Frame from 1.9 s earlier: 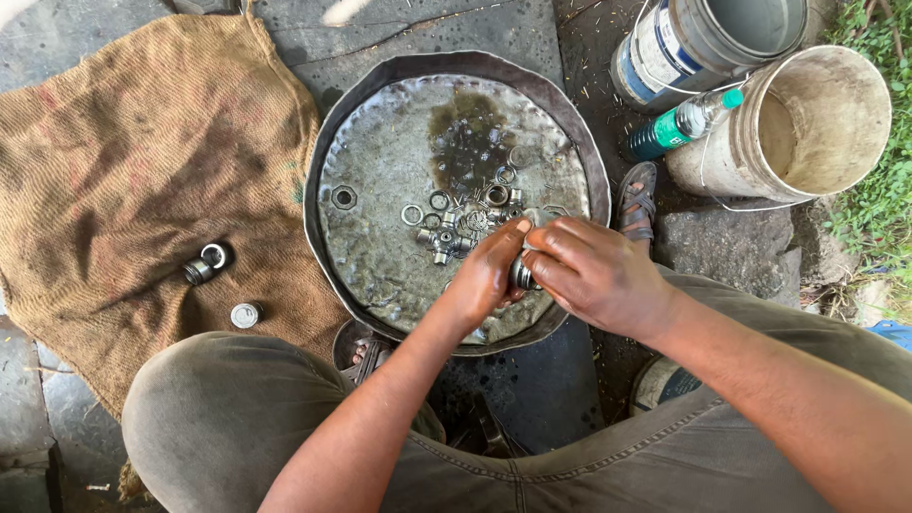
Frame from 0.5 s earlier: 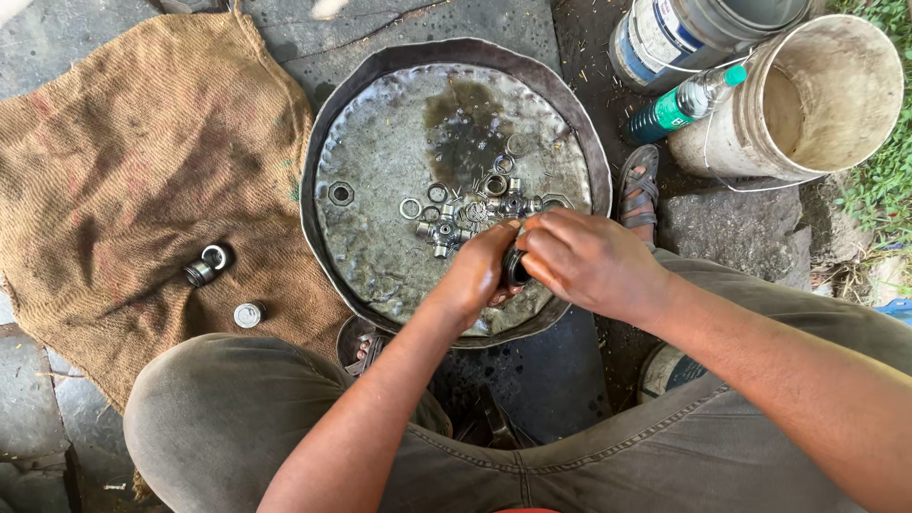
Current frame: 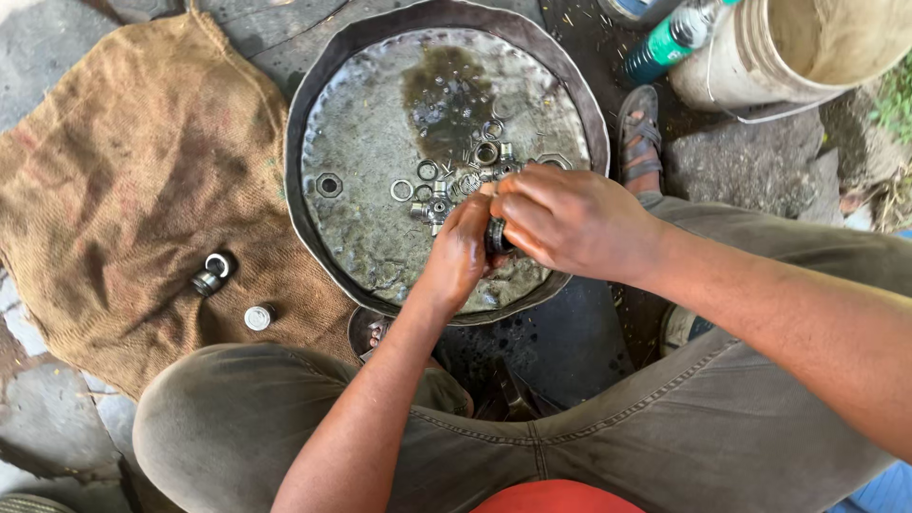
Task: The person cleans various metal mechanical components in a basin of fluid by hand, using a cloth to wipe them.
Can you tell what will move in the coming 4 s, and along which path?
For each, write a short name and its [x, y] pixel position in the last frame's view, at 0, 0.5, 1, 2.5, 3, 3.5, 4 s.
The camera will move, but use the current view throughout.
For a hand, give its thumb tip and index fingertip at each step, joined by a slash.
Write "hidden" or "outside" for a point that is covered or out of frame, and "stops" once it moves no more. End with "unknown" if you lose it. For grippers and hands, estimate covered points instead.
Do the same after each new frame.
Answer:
metal bearing cup: [497, 237] [493, 236] [492, 235] [494, 228] [503, 240] [502, 253] [504, 258]
left hand: [480, 192]/[507, 204] [476, 193]/[496, 193] [467, 192]/[498, 195] [462, 182]/[503, 190] [478, 190]/[501, 219] [481, 201]/[508, 229] [487, 212]/[507, 243]
right hand: [508, 225]/[513, 206] [503, 225]/[504, 197] [502, 227]/[504, 198] [516, 212]/[516, 194] [512, 238]/[495, 214] [518, 249]/[486, 239] [507, 268]/[500, 249]

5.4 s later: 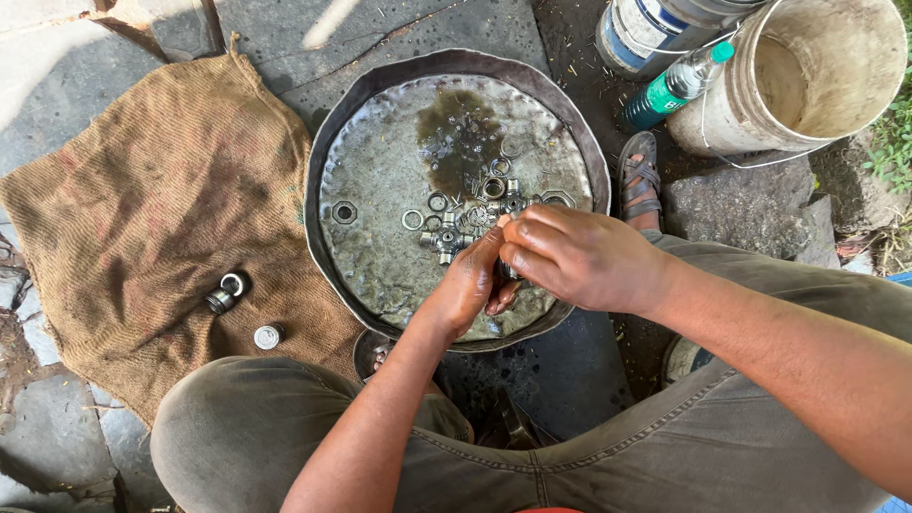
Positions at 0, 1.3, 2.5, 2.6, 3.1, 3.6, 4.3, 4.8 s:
metal bearing cup: [509, 266] [484, 239] [487, 245] [489, 246] [491, 236] [500, 228] [493, 250] [497, 248]
small grey cloth: hidden [548, 202] [501, 248] [501, 246] [505, 239] [522, 223] [509, 254] [513, 252]
left hand: [496, 219]/[522, 247] [464, 197]/[507, 229] [470, 201]/[508, 220] [473, 202]/[505, 229] [473, 205]/[499, 213] [494, 204]/[497, 195] [477, 210]/[496, 226] [479, 214]/[494, 230]
right hand: [524, 264]/[516, 246] [562, 185]/[548, 170] [511, 265]/[489, 243] [512, 269]/[494, 246] [510, 260]/[511, 259] [522, 231]/[513, 239] [505, 267]/[490, 245] [507, 264]/[496, 256]

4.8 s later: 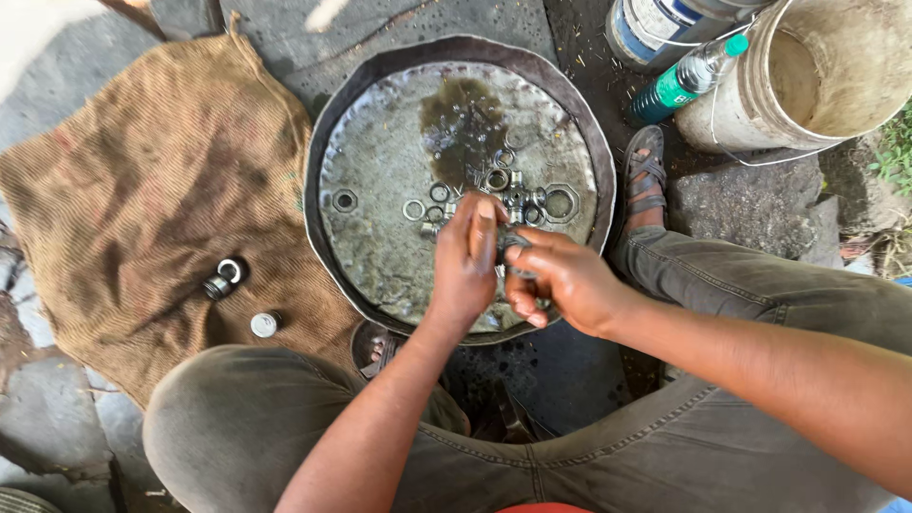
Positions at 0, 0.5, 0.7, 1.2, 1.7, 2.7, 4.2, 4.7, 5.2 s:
metal bearing cup: [502, 242] [497, 222] [498, 243] [500, 235] [488, 220] [492, 243] [505, 229] [508, 230] [512, 219]
small grey cloth: [517, 247] [532, 221] [514, 247] [515, 237] [520, 215] [504, 248] [523, 229] [527, 228] [529, 214]
left hand: [483, 207]/[499, 224] [493, 199]/[497, 205] [489, 200]/[506, 221] [485, 205]/[500, 223] [496, 204]/[496, 205] [471, 203]/[507, 233] [492, 205]/[509, 222] [497, 205]/[507, 217] [501, 197]/[507, 212]
right hand: [511, 258]/[500, 249] [515, 237]/[505, 245] [509, 263]/[501, 255] [508, 255]/[491, 238] [517, 229]/[501, 222] [510, 262]/[498, 237] [515, 251]/[511, 241] [518, 241]/[502, 236] [518, 229]/[504, 229]

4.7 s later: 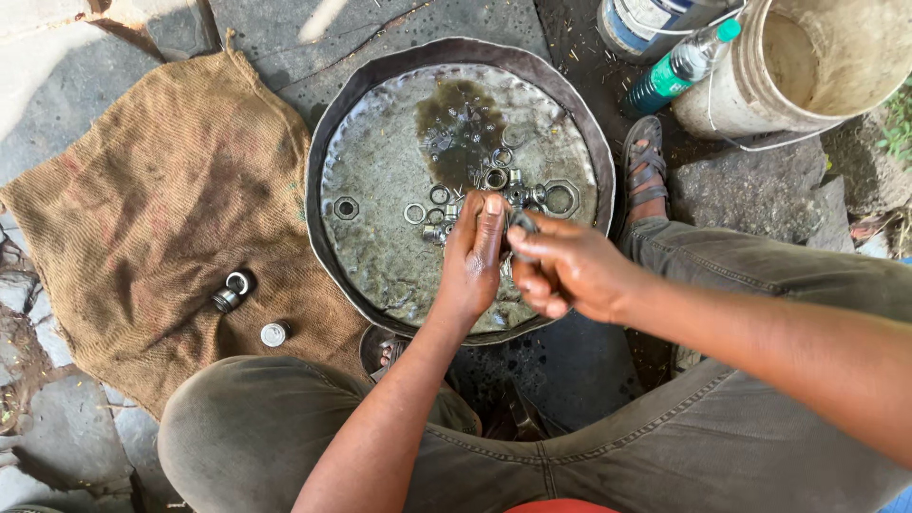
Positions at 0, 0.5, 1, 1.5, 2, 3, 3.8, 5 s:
metal bearing cup: [506, 228] [509, 217] [498, 232] [496, 231] [489, 236] [499, 228] [463, 215] [437, 221]
small grey cloth: [524, 225] [527, 211] [514, 231] [508, 234] [503, 243] [517, 227] [563, 175] hidden
left hand: [492, 203]/[505, 215] [497, 195]/[506, 210] [488, 197]/[506, 225] [481, 194]/[508, 223] [465, 191]/[497, 210] [480, 197]/[508, 211] [439, 186]/[470, 203] [435, 214]/[434, 210]
right hand: [515, 238]/[501, 234] [516, 227]/[503, 227] [511, 248]/[507, 227] [510, 256]/[505, 224] [501, 264]/[500, 228] [505, 249]/[492, 241] [550, 188]/[547, 155] [462, 153]/[448, 122]

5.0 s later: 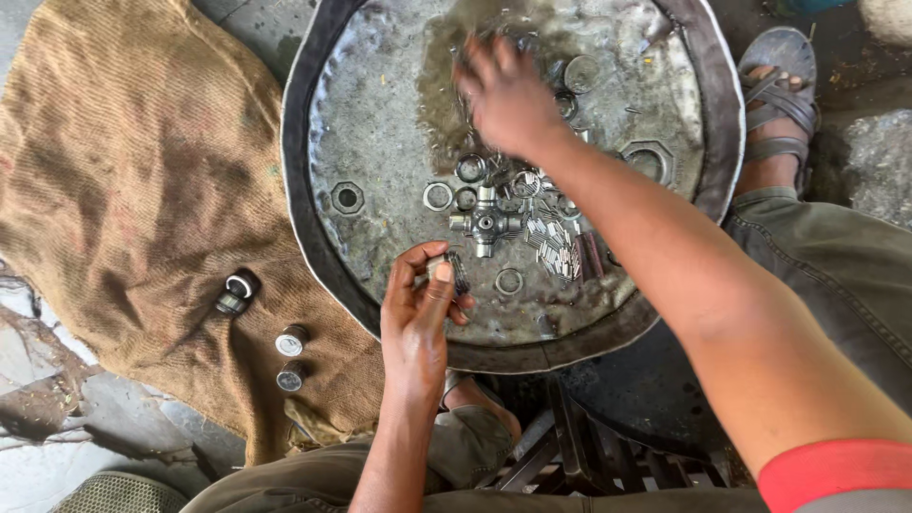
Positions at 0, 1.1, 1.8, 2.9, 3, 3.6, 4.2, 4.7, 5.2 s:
metal bearing cup: [447, 272] [465, 300] [535, 373] [555, 334] [549, 336] [461, 291] [446, 294] [461, 303] [450, 303]
small grey cloth: hidden [541, 217] outside outside outside [590, 219] hidden hidden [521, 167]
left hand: [443, 268]/[443, 250] [416, 271]/[477, 289] [517, 326]/[577, 382] [601, 365]/[552, 304] [603, 373]/[547, 308] [504, 297]/[443, 268] [470, 289]/[447, 272] [437, 283]/[459, 272] [408, 287]/[455, 267]
right hand: [482, 110]/[460, 64] [528, 210]/[513, 191] outside outside outside [602, 240]/[601, 198] [495, 89]/[492, 40] [500, 100]/[486, 62] [511, 165]/[501, 142]

